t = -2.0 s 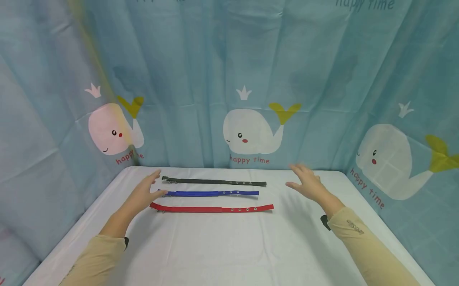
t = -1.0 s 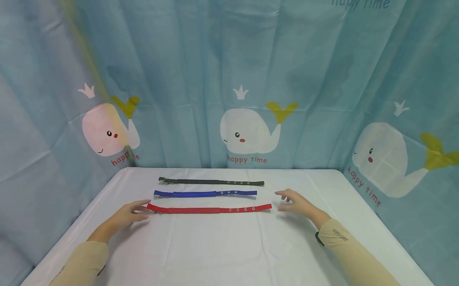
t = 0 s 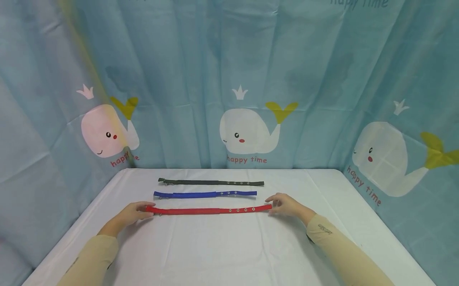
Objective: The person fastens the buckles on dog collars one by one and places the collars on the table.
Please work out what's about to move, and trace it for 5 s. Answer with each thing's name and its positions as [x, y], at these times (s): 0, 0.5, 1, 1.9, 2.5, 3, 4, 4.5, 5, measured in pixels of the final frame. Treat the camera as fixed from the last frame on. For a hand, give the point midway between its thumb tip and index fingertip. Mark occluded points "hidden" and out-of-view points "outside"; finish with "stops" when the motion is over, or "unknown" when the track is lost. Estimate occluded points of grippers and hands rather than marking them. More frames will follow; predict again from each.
red dog collar: [209, 211] [210, 211] [210, 210] [218, 220] [221, 218] [224, 208] [228, 206] [231, 204] [233, 203]
left hand: [148, 211] [148, 213] [152, 204] [185, 197] [191, 191] [192, 179] [194, 169] [200, 168] [209, 170]
right hand: [263, 210] [263, 210] [258, 197] [252, 192] [249, 184] [251, 177] [244, 175] [240, 176] [235, 177]

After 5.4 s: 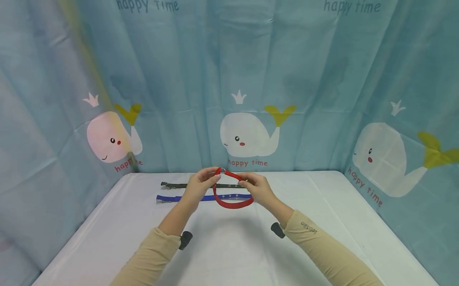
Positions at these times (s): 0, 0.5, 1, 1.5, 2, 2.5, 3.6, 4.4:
left hand: [215, 174] [217, 176] [219, 177] [220, 177] [219, 178] [222, 180] [216, 176] [217, 177]

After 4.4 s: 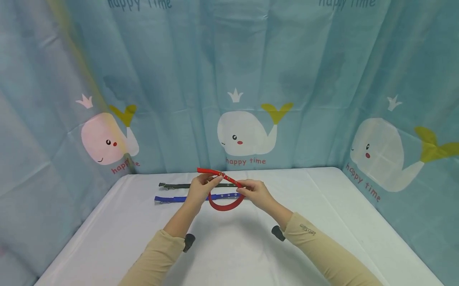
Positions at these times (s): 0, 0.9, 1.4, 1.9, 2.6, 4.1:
red dog collar: [226, 207] [228, 215] [230, 218] [228, 217] [223, 210] [218, 203]
left hand: [215, 177] [226, 185] [228, 188] [226, 187] [220, 185] [221, 188]
right hand: [231, 188] [217, 172] [213, 176] [224, 165] [236, 158] [230, 185]

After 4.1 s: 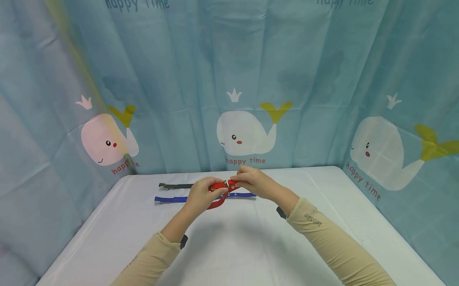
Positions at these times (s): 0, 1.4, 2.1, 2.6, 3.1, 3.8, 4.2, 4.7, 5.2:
red dog collar: [217, 203] [217, 214] [216, 224] [217, 222] [217, 221] [219, 223] [221, 225] [223, 226] [222, 222]
left hand: [220, 188] [221, 187] [223, 189] [223, 189] [223, 189] [227, 194] [230, 194] [232, 199] [226, 194]
right hand: [228, 185] [229, 182] [230, 187] [229, 183] [230, 183] [220, 188] [221, 192] [219, 178] [227, 165]

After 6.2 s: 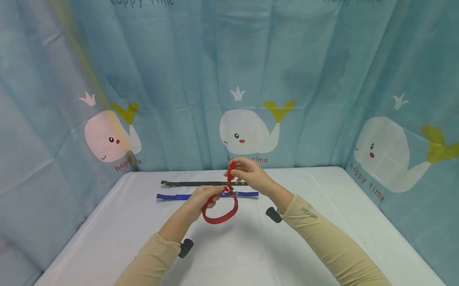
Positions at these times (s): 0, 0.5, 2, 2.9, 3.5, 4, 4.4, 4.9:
red dog collar: [220, 219] [219, 219] [220, 217] [221, 217] [224, 217] [223, 213] [227, 213] [238, 210]
left hand: [220, 192] [220, 193] [217, 190] [218, 188] [214, 185] [205, 179] [205, 179] [218, 189]
right hand: [224, 170] [221, 172] [223, 184] [223, 188] [225, 184] [234, 199] [237, 200] [250, 192]

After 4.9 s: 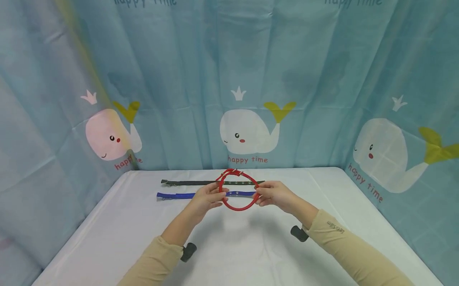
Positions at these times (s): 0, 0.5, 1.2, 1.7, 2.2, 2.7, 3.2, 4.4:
red dog collar: [239, 209] [247, 207] [261, 203] [268, 201] [273, 198] [280, 196] [283, 193] [282, 186]
left hand: [219, 188] [228, 188] [244, 188] [251, 189] [256, 188] [262, 188] [266, 187] [268, 188]
right hand: [250, 191] [257, 192] [271, 192] [279, 189] [285, 186] [291, 185] stops

